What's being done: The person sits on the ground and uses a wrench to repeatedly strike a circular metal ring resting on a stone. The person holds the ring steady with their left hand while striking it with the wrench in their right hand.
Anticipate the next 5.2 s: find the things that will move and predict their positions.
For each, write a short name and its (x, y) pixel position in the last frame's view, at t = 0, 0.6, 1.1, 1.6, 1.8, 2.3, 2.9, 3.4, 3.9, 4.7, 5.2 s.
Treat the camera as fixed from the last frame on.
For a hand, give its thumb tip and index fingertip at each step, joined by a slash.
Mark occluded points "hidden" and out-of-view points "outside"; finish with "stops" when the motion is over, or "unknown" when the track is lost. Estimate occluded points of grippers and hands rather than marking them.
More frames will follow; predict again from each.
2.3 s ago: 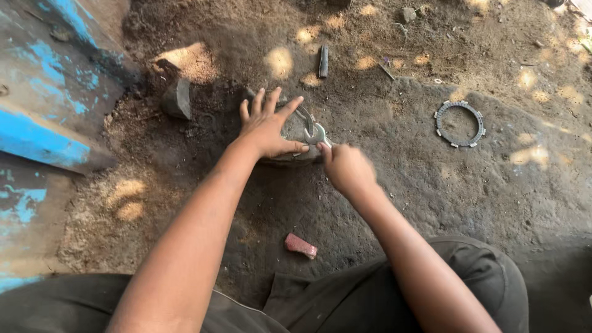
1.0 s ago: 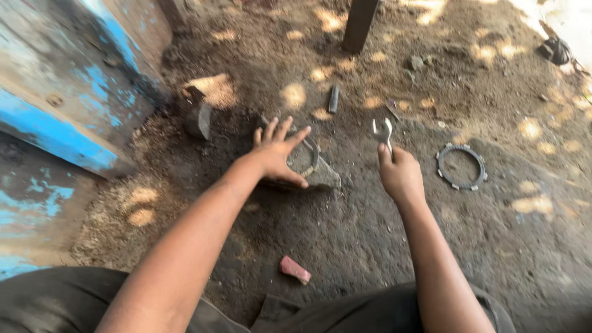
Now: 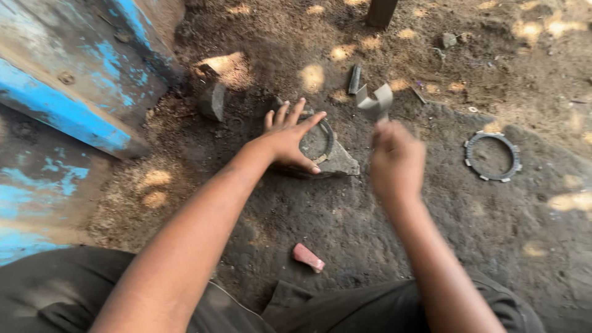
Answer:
silver open-end wrench: (385, 125) (370, 131) (365, 171) (370, 157) (363, 146) (357, 176) (355, 177) (382, 154) (402, 137) (387, 141) (387, 149)
toothed metal clutch ring: (310, 141) (312, 140) (315, 145) (312, 144) (311, 144) (311, 143) (310, 145) (309, 142) (286, 150) (298, 141) (300, 143)
left hand: (315, 176)/(324, 114) (316, 176)/(325, 113) (317, 178)/(326, 116) (318, 179)/(326, 117) (316, 181)/(325, 118) (316, 178)/(326, 117) (315, 177)/(324, 116) (316, 176)/(314, 111) (284, 128)/(279, 125) (306, 173)/(309, 162) (324, 163)/(292, 109)
right hand: (359, 148)/(365, 159) (360, 141)/(362, 150) (348, 153)/(359, 165) (347, 154)/(357, 169) (350, 150)/(357, 167) (346, 162)/(357, 174) (348, 156)/(358, 169) (369, 146)/(374, 161) (399, 128)/(398, 146) (385, 139)/(383, 154) (382, 147)/(381, 158)

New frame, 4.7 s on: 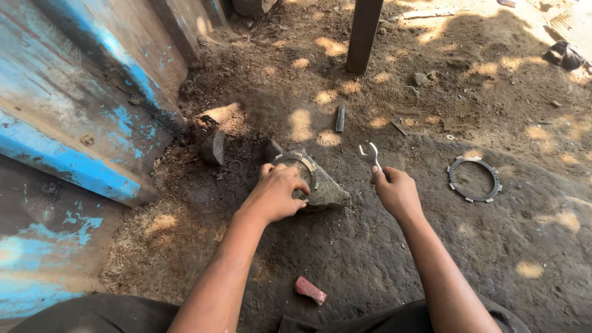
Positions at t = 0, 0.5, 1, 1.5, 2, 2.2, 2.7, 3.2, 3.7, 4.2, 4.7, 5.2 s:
silver open-end wrench: (378, 169) (379, 177) (374, 154) (347, 192) (396, 187) (356, 189) (374, 173) (349, 185) (348, 196) (356, 176) (343, 202) (365, 174)
left hand: (304, 206)/(306, 194) (321, 194)/(287, 146) (310, 209)/(310, 144) (307, 213)/(317, 147) stops
right hand: (376, 168)/(376, 182) (373, 175)/(375, 186) (368, 155)/(365, 175) (348, 193)/(352, 197) (389, 190)/(381, 188) (361, 199)/(369, 209) (356, 176)/(359, 193) (343, 193)/(351, 201) (358, 196)/(356, 196) (351, 186)/(361, 196) (350, 202)/(360, 211) (356, 189)/(362, 196)

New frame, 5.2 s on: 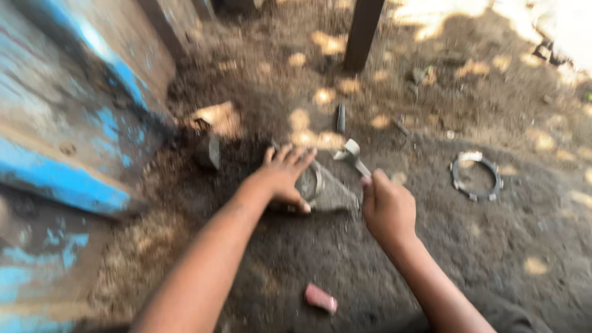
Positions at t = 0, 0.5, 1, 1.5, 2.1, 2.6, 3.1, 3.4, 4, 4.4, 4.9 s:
silver open-end wrench: (367, 174) (356, 197) (354, 191) (365, 175) (363, 176) (344, 201) (353, 189) (374, 179) (389, 171) (380, 161) (347, 198)
left hand: (304, 212)/(314, 149) (306, 211)/(314, 149) (306, 211)/(314, 148) (304, 212)/(313, 148) (304, 212)/(312, 147) (305, 211)/(314, 148) (305, 212)/(313, 147) (311, 211)/(311, 146) (303, 200)/(295, 143) (302, 199)/(295, 143) (305, 197)/(298, 139)
right hand: (359, 190)/(364, 196) (353, 191)/(364, 200) (354, 188)/(363, 199) (358, 188)/(357, 192) (355, 193)/(358, 199) (351, 199)/(356, 203) (354, 190)/(360, 198) (373, 187)/(372, 198) (383, 184)/(378, 172) (376, 188)/(375, 183) (364, 204)/(368, 206)

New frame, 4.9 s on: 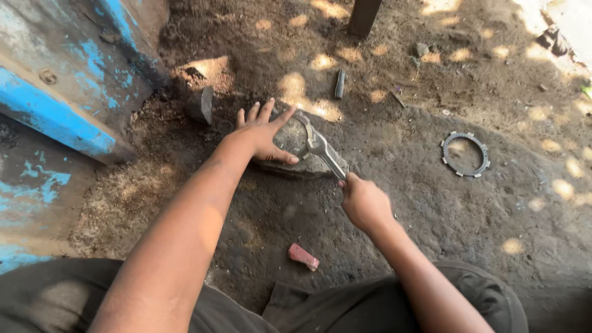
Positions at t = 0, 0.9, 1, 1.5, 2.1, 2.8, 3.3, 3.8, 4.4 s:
silver open-end wrench: (337, 168) (365, 131) (339, 168) (362, 132) (345, 155) (362, 141) (351, 142) (361, 145) (376, 131)
right hand: (353, 175)/(356, 178) (353, 165)/(355, 166) (353, 171)/(357, 174) (358, 156)/(360, 159) (344, 168)/(353, 175) (360, 152)/(362, 159) (349, 157)/(356, 163) (356, 152)/(359, 163) (354, 156)/(359, 161)

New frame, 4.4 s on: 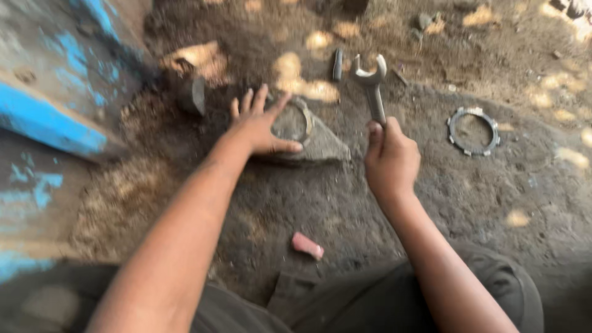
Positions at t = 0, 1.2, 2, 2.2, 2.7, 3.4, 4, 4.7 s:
silver open-end wrench: (378, 113) (337, 152) (365, 126) (349, 139) (347, 150) (357, 142) (355, 135) (368, 137)
right hand: (356, 141)/(362, 145) (338, 157)/(350, 164) (350, 143)/(358, 158) (344, 148)/(353, 154) (356, 143)/(357, 152) (364, 148)/(369, 153) (347, 152)/(354, 158) (358, 148)/(363, 155)

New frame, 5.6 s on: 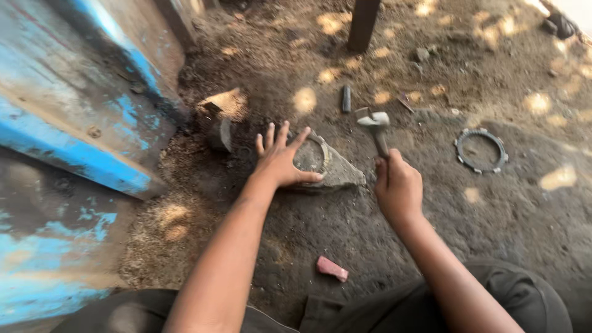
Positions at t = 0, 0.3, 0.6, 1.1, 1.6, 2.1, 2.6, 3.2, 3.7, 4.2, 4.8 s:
silver open-end wrench: (384, 153) (368, 151) (388, 139) (351, 173) (355, 174) (368, 166) (386, 167) (362, 151) (361, 160) (363, 157) (347, 171)
right hand: (371, 174)/(373, 171) (366, 171)/(375, 178) (374, 161)/(380, 167) (354, 175)/(364, 182) (356, 172)/(366, 179) (369, 174)/(379, 178) (388, 177)/(391, 184) (363, 172)/(369, 174) (363, 167)/(371, 171) (373, 166)/(377, 169) (360, 168)/(369, 172)

